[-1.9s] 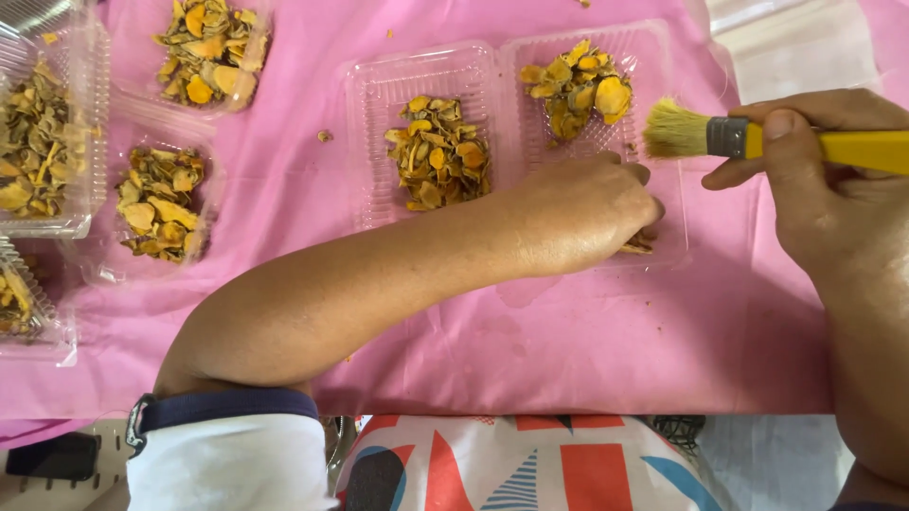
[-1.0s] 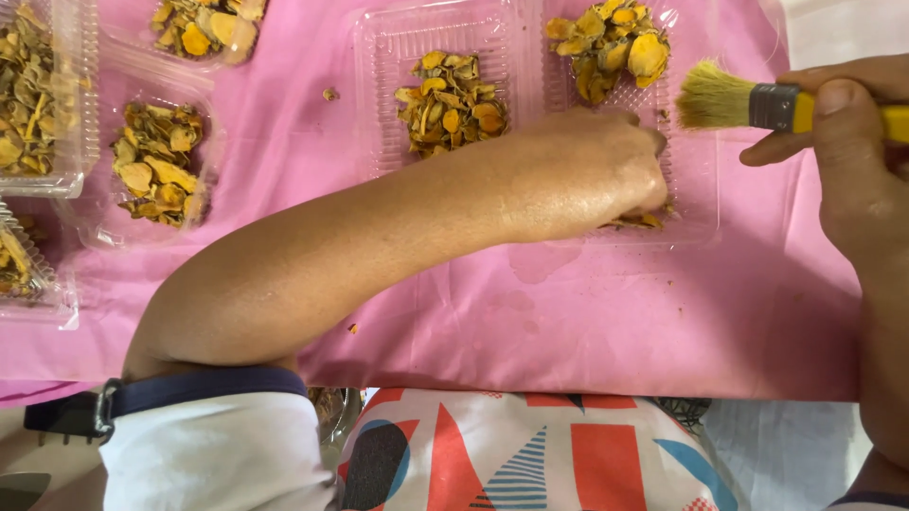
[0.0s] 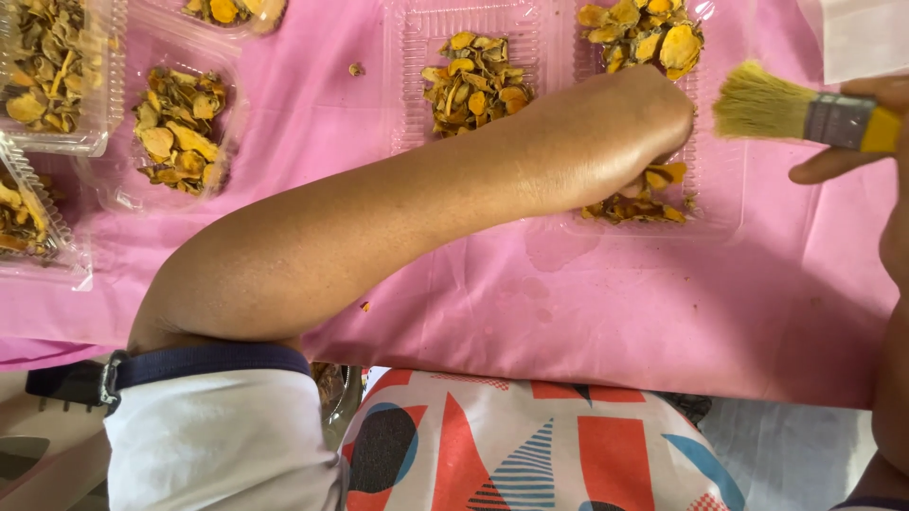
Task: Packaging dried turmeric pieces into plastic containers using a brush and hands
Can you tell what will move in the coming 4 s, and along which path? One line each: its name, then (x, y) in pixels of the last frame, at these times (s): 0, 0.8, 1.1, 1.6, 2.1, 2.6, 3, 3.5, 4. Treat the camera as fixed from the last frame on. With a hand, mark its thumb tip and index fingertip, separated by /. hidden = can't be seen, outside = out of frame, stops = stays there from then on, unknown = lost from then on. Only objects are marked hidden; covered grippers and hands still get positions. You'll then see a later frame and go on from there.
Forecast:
yellow-handled paintbrush: (851, 141) (840, 191) (829, 184) (907, 153) (867, 177) (828, 231) (900, 139) (801, 180) (858, 139)
flat orange turmeric slices: (662, 175) (670, 163) (665, 157) (682, 147) (717, 108) (713, 76) (712, 97) (699, 113) hidden
left hand: (618, 172)/(638, 160) (654, 184)/(647, 169) (657, 175)/(644, 162) (669, 165)/(651, 151) (690, 123)/(678, 117) (689, 90)/(684, 90) (681, 106)/(694, 100) (685, 126)/(677, 121) (649, 30)/outside

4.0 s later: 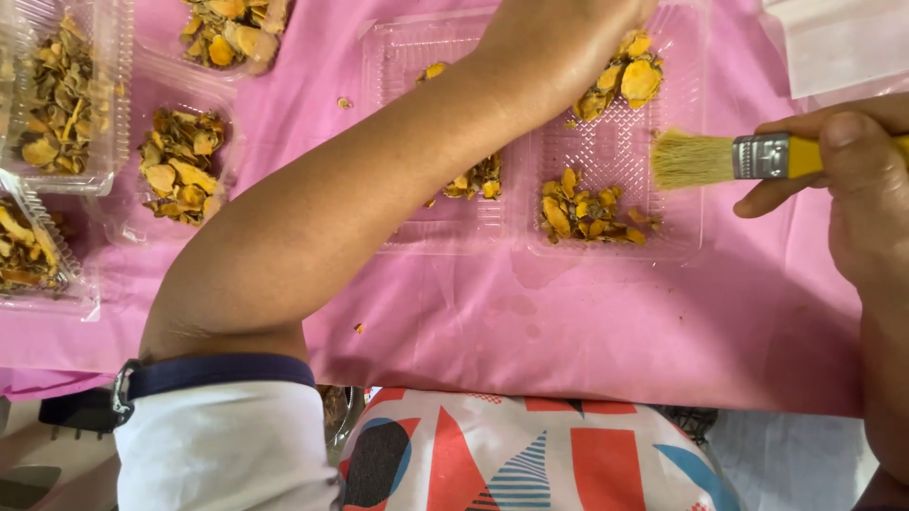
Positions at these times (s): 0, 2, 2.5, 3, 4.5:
yellow-handled paintbrush: (807, 155) (603, 224) (603, 224) (603, 224) (709, 181)
left hand: (613, 59)/(585, 33) (424, 190)/(431, 194) (450, 183)/(465, 191) (521, 161)/(517, 158) (612, 228)/(623, 227)

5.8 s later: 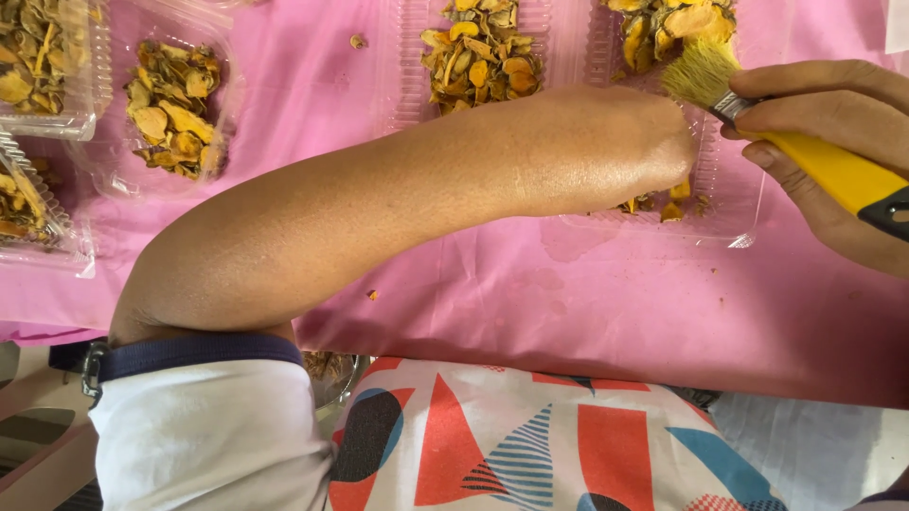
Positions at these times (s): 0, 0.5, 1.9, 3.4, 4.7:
yellow-handled paintbrush: (798, 146) hidden outside outside (884, 85)
pinch of dried turmeric pieces: hidden (657, 141) (691, 77) outside hidden
left hand: (618, 174)/(615, 193) (623, 161)/(610, 160) (682, 78)/(679, 53) outside (638, 167)/(656, 182)

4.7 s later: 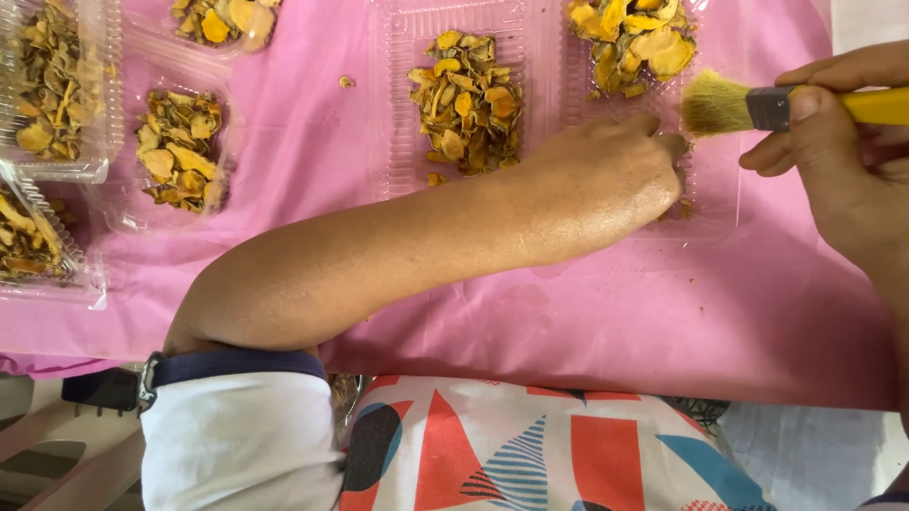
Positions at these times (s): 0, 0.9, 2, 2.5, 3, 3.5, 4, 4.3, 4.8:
yellow-handled paintbrush: (821, 108) (797, 121) (874, 118) (877, 161) (820, 164) (891, 128) outside (908, 79) (868, 84)
pinch of small turmeric chips: hidden hidden (655, 165) (651, 123) (653, 116) (657, 119) outside hidden hidden
left hand: (614, 187)/(632, 201) (597, 215)/(598, 205) (624, 173)/(633, 179) (667, 124)/(668, 99) (668, 112)/(664, 90) (670, 117)/(674, 87) outside/(695, 2) (707, 20)/(685, 18) (658, 137)/(674, 130)
right hand: (811, 86)/(796, 79) (774, 109)/(780, 88) (886, 102)/(831, 78) (904, 132)/(841, 129) (844, 131)/(786, 126) outside/(904, 84) outside/(905, 49) outside/(894, 57) (889, 65)/(853, 51)

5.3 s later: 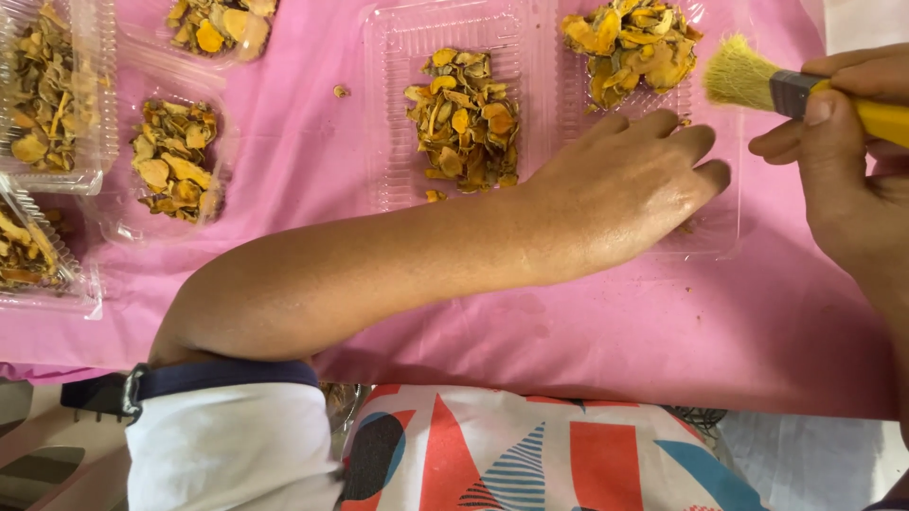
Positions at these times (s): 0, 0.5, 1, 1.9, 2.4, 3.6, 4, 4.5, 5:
yellow-handled paintbrush: (831, 102) (824, 108) (820, 106) (823, 110) (826, 193) (885, 139) outside (860, 134) (834, 123)
pinch of pale turmeric slices: hidden hidden hidden hidden (629, 168) (636, 117) (650, 133) (654, 156) (674, 117)
left hand: (670, 191)/(685, 190) (647, 228)/(642, 240) (578, 214)/(573, 235) (565, 213)/(573, 220) (650, 171)/(657, 154) (639, 137)/(636, 115) (649, 163)/(641, 140) (635, 154)/(645, 163) (673, 133)/(675, 120)
right hand: (829, 94)/(829, 67) (820, 111)/(822, 84) (820, 107)/(818, 86) (815, 109)/(820, 84) (852, 185)/(817, 161) outside/(855, 112) outside/(904, 83) (875, 104)/(819, 106) (904, 79)/(818, 98)

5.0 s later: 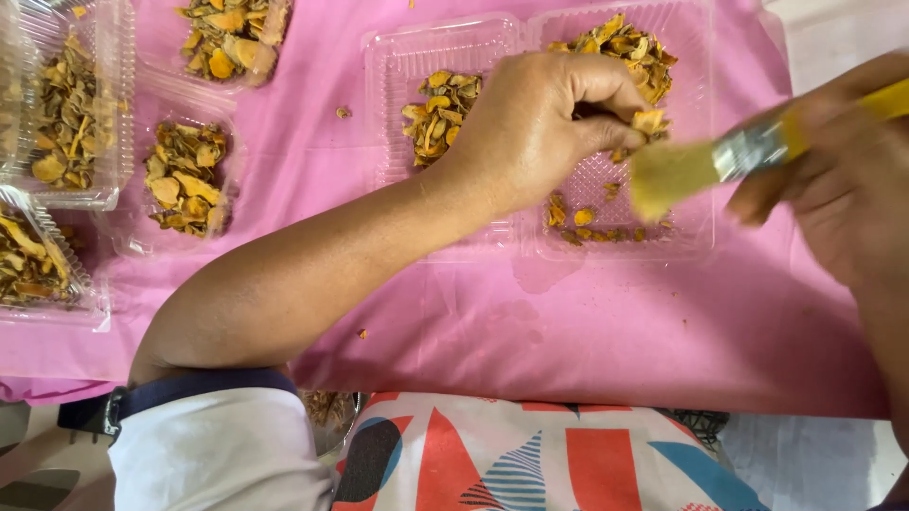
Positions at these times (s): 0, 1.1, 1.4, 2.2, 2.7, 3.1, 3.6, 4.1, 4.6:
yellow-handled paintbrush: (795, 133) (814, 7) outside outside (772, 129) (777, 129) (780, 122) (781, 127) (781, 132)
open clear plastic clamshell container: (528, 133) (528, 133) (528, 133) (528, 133) (528, 133) (528, 133) (528, 133) (528, 133) (564, 116)
left hand: (647, 144)/(646, 132) (604, 59)/(626, 62) (615, 93)/(616, 111) (583, 190)/(595, 204) (607, 167)/(618, 178) (645, 190)/(641, 196) (644, 199)/(645, 206) (639, 217)/(637, 239) (621, 231)/(606, 231)
right hand: (851, 92)/(780, 111) (898, 16)/(852, 2) outside/(822, 0) (770, 13)/outside (713, 134)/(719, 118) (712, 133)/(719, 114) (707, 133)/(716, 117) (709, 136)/(718, 118) (706, 140)/(715, 124)

